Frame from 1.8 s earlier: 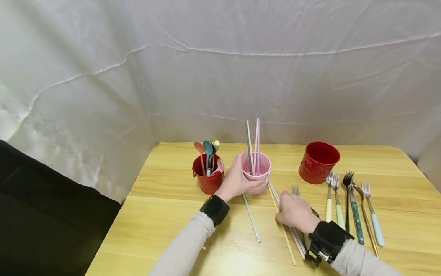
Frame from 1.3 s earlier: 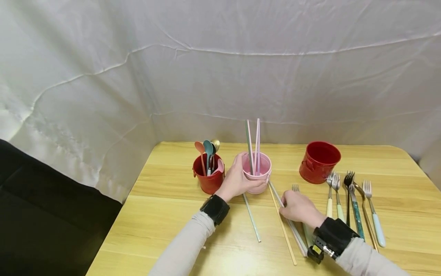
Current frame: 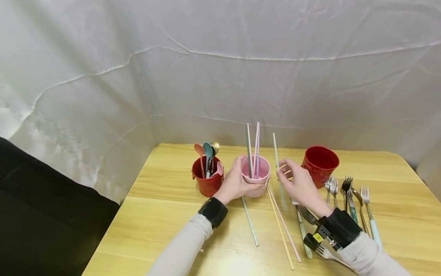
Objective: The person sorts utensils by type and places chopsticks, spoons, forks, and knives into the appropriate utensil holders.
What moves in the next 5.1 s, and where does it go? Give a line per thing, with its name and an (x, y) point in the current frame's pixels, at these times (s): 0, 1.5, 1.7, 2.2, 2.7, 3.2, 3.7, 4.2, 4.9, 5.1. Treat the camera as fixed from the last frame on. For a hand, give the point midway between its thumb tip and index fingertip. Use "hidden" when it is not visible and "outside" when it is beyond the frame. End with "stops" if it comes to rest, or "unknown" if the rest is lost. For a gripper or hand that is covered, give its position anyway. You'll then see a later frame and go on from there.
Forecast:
pale green chopstick: (279, 172) (257, 143) (253, 151) stops
right hand: (279, 170) (267, 150) (271, 158) (275, 177) (278, 196) (279, 210) (284, 212) stops

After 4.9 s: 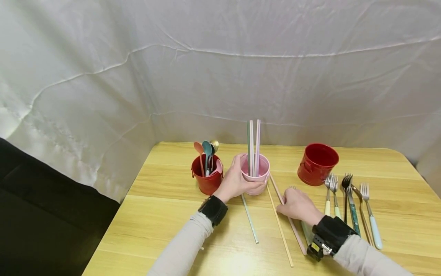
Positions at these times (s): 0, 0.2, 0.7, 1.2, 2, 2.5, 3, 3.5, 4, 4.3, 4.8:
pink chopstick: (288, 215) (287, 213) (286, 206) (281, 194) (280, 156) (278, 131) (263, 137) (263, 149) stops
right hand: (284, 208) (284, 208) (283, 199) (281, 185) (281, 152) (275, 133) (262, 139) (269, 157) (275, 174) (275, 184) (274, 199)

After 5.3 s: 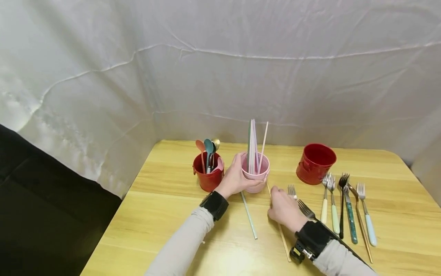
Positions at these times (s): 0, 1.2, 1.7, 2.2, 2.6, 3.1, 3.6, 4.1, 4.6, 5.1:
yellow chopstick: (278, 222) (284, 219) (284, 212) (285, 191) (281, 167) (281, 131) (269, 133) (255, 149) stops
right hand: (274, 204) (277, 204) (278, 194) (281, 176) (281, 155) (280, 128) (272, 128) (266, 147) (268, 162) (267, 178)

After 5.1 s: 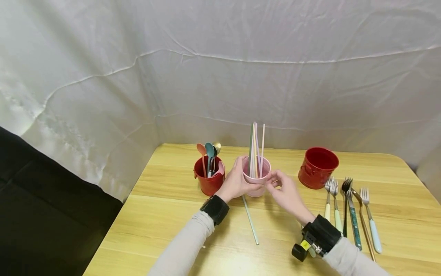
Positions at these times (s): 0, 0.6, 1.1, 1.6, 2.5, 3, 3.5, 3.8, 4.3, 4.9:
pale green chopstick: (250, 220) (250, 220) (250, 217) (265, 226) (270, 228) (282, 234) (291, 226) (286, 212) (278, 173) (280, 132)
right hand: (269, 182) (258, 214) (255, 225) (278, 236) (271, 228) (283, 235) (290, 227) (284, 213) (278, 177) (276, 139)

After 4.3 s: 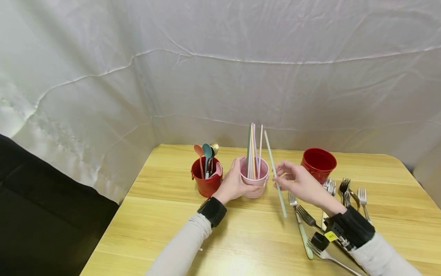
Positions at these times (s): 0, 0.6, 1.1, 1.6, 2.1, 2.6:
pale green chopstick: (276, 174) (278, 133) (263, 145) (264, 152) stops
right hand: (276, 178) (274, 140) (265, 146) (272, 163) (277, 177) unknown

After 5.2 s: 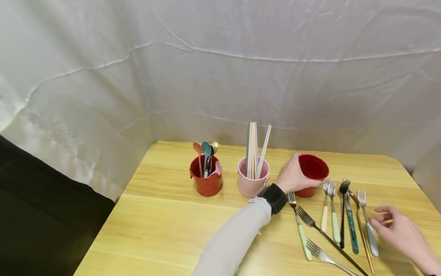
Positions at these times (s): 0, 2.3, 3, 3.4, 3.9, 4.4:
fork with light blue handle: (368, 222) (368, 216) (356, 165) (341, 144) (308, 160) (305, 160)
right hand: (372, 212) (364, 205) (354, 160) (341, 138) (319, 151) (336, 162)

